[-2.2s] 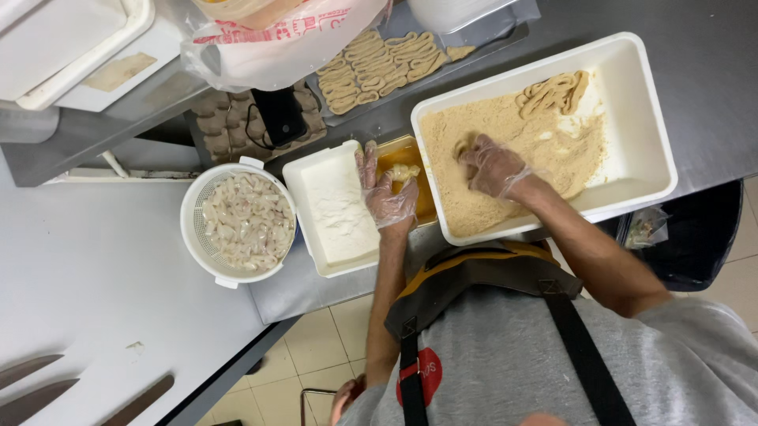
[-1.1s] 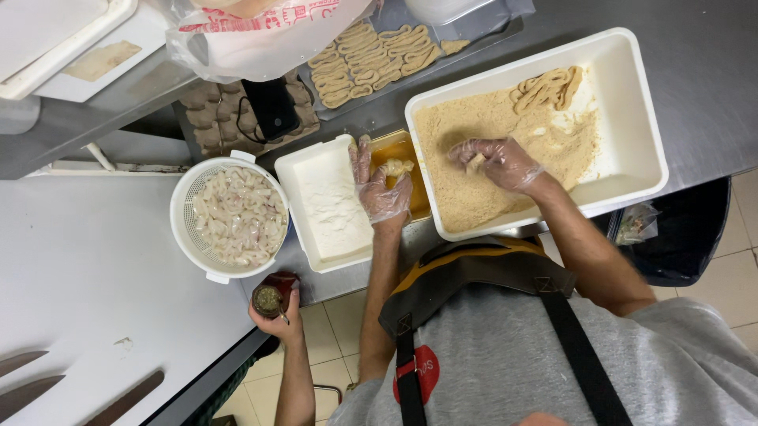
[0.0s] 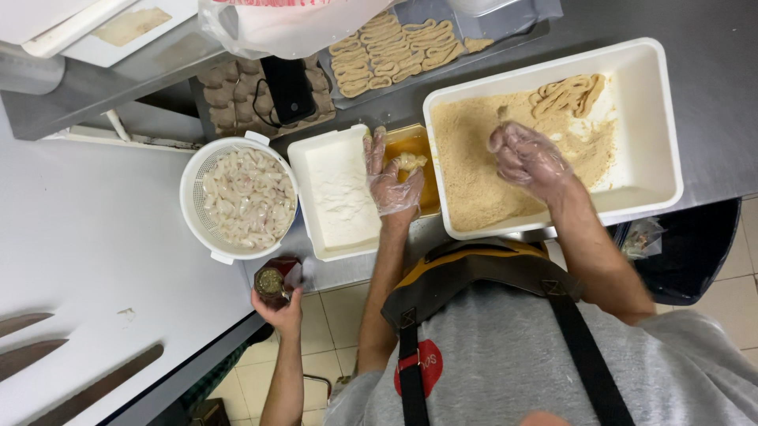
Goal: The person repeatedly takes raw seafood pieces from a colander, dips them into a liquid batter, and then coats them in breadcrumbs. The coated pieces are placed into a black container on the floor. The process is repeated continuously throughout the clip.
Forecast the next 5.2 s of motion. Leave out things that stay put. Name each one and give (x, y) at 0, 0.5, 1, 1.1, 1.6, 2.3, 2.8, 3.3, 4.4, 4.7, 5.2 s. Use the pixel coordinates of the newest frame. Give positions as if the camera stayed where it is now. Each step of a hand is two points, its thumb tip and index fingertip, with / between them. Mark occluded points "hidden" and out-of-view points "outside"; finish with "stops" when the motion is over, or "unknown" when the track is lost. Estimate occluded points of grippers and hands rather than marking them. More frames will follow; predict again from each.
breaded squid ring: (499, 128) (530, 119) (521, 131) (490, 134) (481, 162) (512, 147) (506, 149) (480, 167) (560, 103) stops
bunch of egg-coated squid rings: (409, 162) (411, 161) (412, 162) (413, 159) (413, 159) (411, 161) (412, 160) (412, 160) (453, 147) (472, 148) (474, 139)
left hand: (418, 162)/(411, 162) (420, 160)/(410, 159) (420, 157)/(410, 158) (420, 160)/(410, 159) (422, 158)/(412, 158) (421, 159)/(411, 159) (424, 158)/(413, 158) (423, 158)/(412, 158) (457, 173)/(447, 122) (490, 161)/(479, 159) (486, 154)/(479, 127)
right hand: (506, 123)/(498, 141) (552, 92)/(510, 140) (541, 102)/(505, 147) (479, 145)/(474, 163) (474, 175)/(471, 152) (502, 154)/(480, 138) (495, 154)/(475, 134) (460, 200)/(468, 157) (547, 119)/(556, 80) (538, 156)/(548, 129) (469, 208)/(478, 160)

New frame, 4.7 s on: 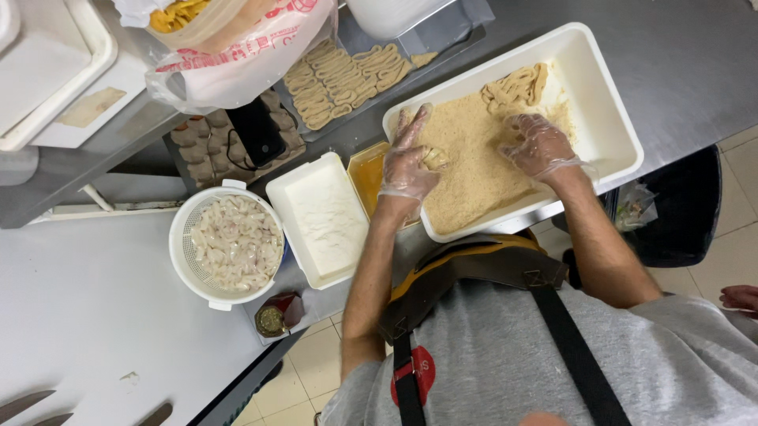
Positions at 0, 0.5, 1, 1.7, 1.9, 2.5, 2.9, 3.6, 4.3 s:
bunch of egg-coated squid rings: (431, 157) (432, 149) (444, 162) (406, 140) (411, 148) (401, 142) (422, 150) (377, 171) (382, 190)
left hand: (451, 166)/(440, 167) (446, 161)/(434, 137) (436, 182)/(453, 152) (424, 150)/(414, 114) (402, 143)/(394, 103) (416, 145)/(406, 127) (437, 156)/(424, 162) (394, 164)/(388, 156) (395, 193)/(386, 192)
right hand: (503, 151)/(507, 125) (447, 214)/(448, 167) (494, 179)/(487, 159) (427, 170)/(450, 130) (444, 162)/(453, 129) (437, 178)/(439, 145) (443, 174)/(439, 145) (445, 186)/(439, 158) (448, 202)/(450, 168)

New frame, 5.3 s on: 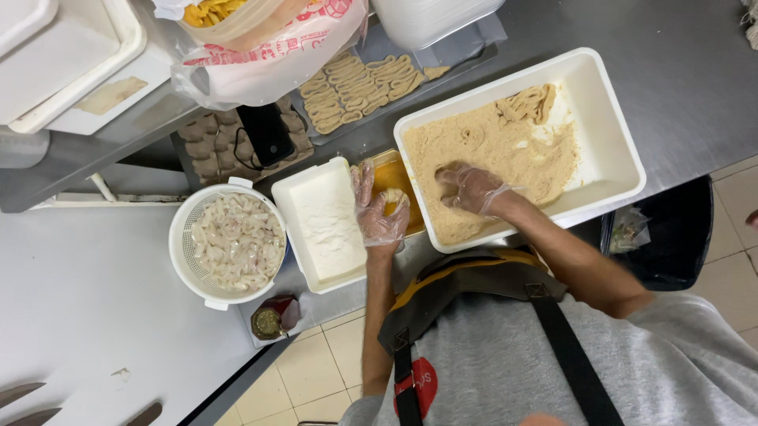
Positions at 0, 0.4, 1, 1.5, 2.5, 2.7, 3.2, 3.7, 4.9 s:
breaded squid ring: (448, 176) (474, 155) (466, 148) (455, 158) (461, 170) (465, 165) (447, 192) (476, 172) (476, 164)
right hand: (443, 199)/(446, 177) (467, 159)/(460, 139) (469, 160)/(457, 141) (442, 168)/(435, 168) (487, 135)/(453, 184) (480, 137)/(469, 178) (440, 219)/(448, 192) (466, 179)/(459, 169) (466, 177)/(473, 166)

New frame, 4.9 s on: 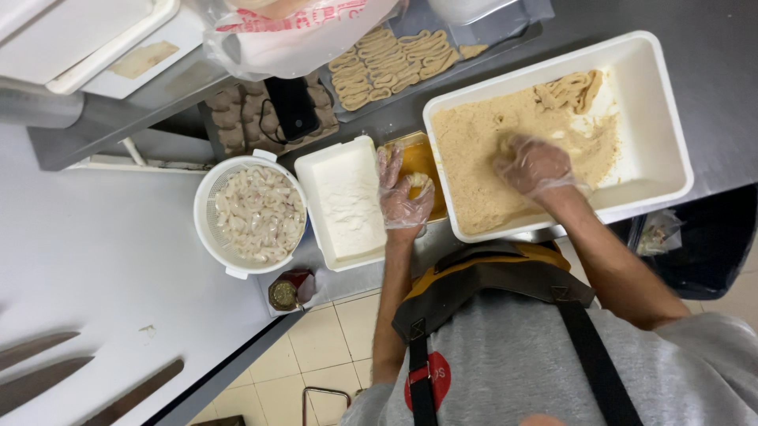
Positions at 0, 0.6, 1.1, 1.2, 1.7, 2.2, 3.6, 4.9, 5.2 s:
breaded squid ring: (507, 151) (498, 150) (487, 171) (495, 166) (512, 166) (478, 196) (494, 155) hidden hidden
left hand: (429, 180)/(422, 177) (419, 185)/(413, 192) (417, 182)/(420, 190) (412, 179)/(413, 186) (419, 180)/(410, 172) (416, 188)/(410, 194) (416, 173)/(415, 179) stops
right hand: (495, 165)/(503, 153) (499, 143)/(506, 175) (511, 155)/(492, 164) (490, 149)/(507, 176) (509, 149)/(503, 168) (472, 215)/(470, 180) (491, 160)/(479, 146) (486, 133)/(494, 105) (489, 149)/(484, 134)

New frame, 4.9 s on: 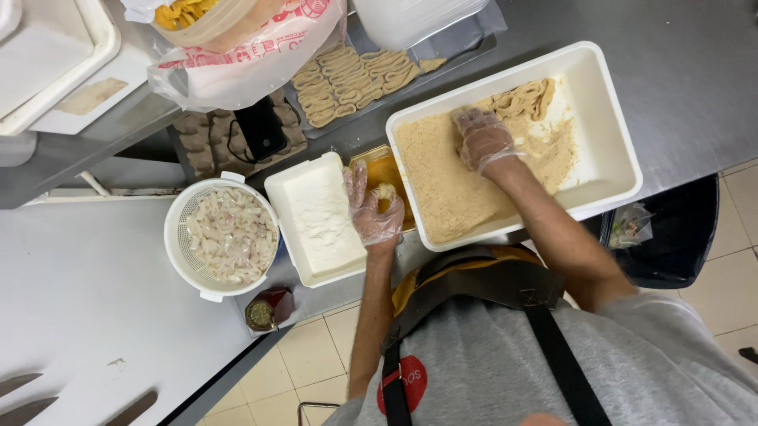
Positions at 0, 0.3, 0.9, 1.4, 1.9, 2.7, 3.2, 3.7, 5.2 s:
breaded squid ring: (462, 123) (461, 141) (446, 160) (439, 167) (441, 193) (461, 166) (482, 115) (460, 163) (450, 174)
right hand: (455, 142)/(462, 115) (455, 160)/(450, 145) (456, 194)/(458, 169) (436, 185)/(439, 160) (435, 199)/(427, 182) (453, 163)/(443, 152) (471, 121)/(480, 115) (462, 155)/(456, 177) (470, 139)/(462, 191)

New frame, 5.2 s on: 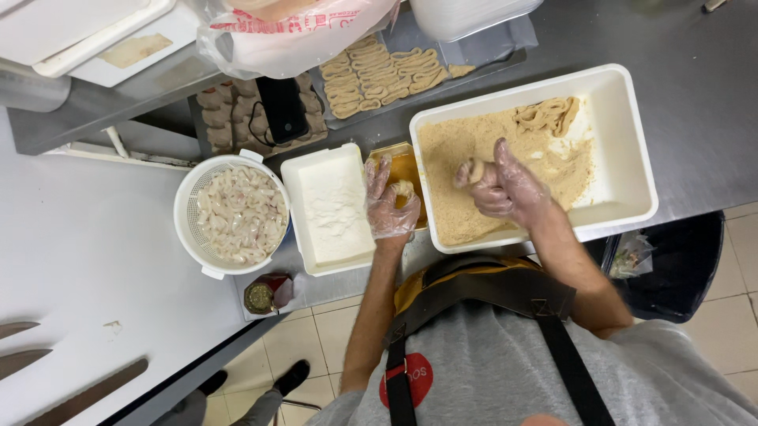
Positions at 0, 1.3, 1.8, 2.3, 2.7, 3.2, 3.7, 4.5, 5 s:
bunch of egg-coated squid rings: (403, 189) (393, 215) (398, 211) (402, 207) (406, 204) (405, 184) (417, 169) (458, 143) (455, 143)
breaded squid ring: (475, 170) hidden (514, 178) (493, 173) (515, 183) (512, 149) (537, 114) stops
left hand: (405, 181)/(402, 181) (404, 206)/(394, 209) unknown
right hand: (500, 137)/(485, 188) (470, 183)/(458, 156) (490, 179)/(484, 158) (465, 173)/(457, 152) (487, 189)/(473, 169) (480, 180)/(473, 161) (508, 174)/(518, 153) (505, 212)/(495, 190) (469, 191)/(454, 179)

